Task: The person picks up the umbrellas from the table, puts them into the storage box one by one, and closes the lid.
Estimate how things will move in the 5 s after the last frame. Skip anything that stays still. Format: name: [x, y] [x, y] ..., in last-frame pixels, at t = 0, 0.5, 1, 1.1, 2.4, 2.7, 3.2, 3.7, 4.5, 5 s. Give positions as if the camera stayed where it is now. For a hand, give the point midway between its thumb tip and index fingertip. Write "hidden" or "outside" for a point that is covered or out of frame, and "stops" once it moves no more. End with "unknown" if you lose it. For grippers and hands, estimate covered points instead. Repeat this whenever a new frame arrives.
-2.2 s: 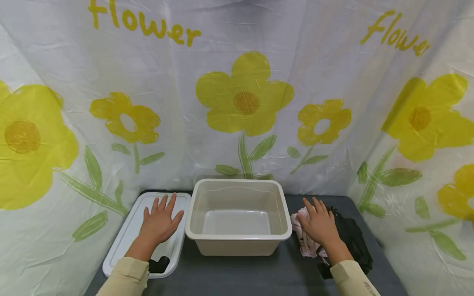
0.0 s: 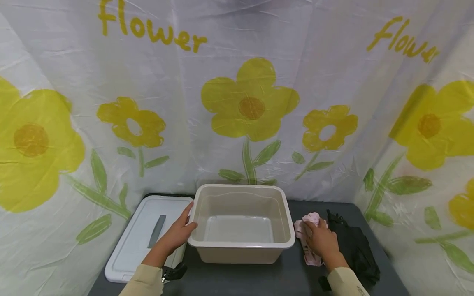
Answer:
pink folded umbrella with black strap: [315, 231] [314, 230] [314, 225] [314, 224] [309, 214] [305, 210] [294, 204] [280, 203] [256, 204] [248, 206]
right hand: [301, 228] [302, 227] [306, 221] [306, 220] [300, 205] [295, 200] [283, 194] [270, 192] [245, 195] [237, 198]

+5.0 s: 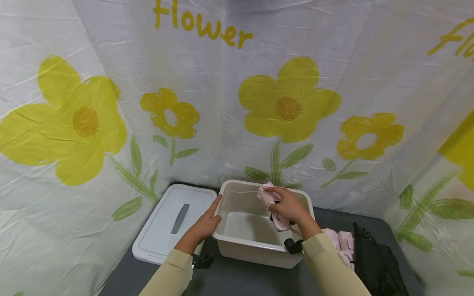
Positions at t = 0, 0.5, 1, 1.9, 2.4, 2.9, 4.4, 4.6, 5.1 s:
pink folded umbrella with black strap: [274, 207] [265, 208] [255, 210] [244, 215] [238, 221] [236, 224] stops
right hand: [262, 198] [252, 201] [242, 206] [232, 210] [227, 214] [225, 214] [237, 202] [242, 202] [261, 205]

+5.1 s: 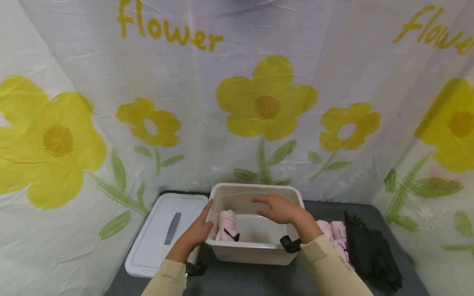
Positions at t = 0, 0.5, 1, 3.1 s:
right hand: [250, 206] [268, 207] [281, 207] [312, 233]

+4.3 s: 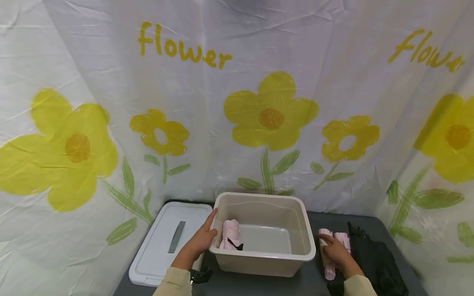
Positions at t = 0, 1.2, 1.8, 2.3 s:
pink folded umbrella: [327, 253] [329, 228] [318, 215] [301, 210]
right hand: [316, 240] [321, 217] [311, 206] [293, 203]

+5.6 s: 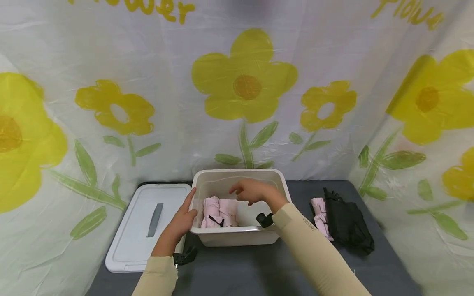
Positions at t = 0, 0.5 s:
right hand: [230, 196] [268, 190]

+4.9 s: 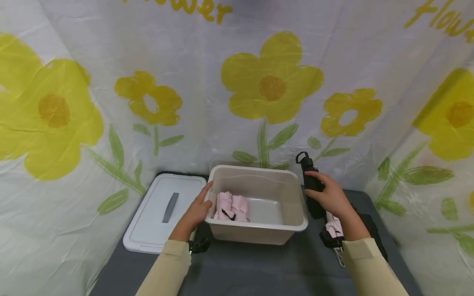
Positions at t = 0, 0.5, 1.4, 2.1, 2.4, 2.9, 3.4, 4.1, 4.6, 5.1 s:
black folded umbrella with loop handle: [313, 190] [293, 187] [277, 189] [272, 194] [273, 198] [269, 206] [257, 209] stops
right hand: [301, 180] [280, 179] [262, 185] [258, 191] [259, 194] [254, 202] [256, 192] [278, 191] [305, 194] [323, 203]

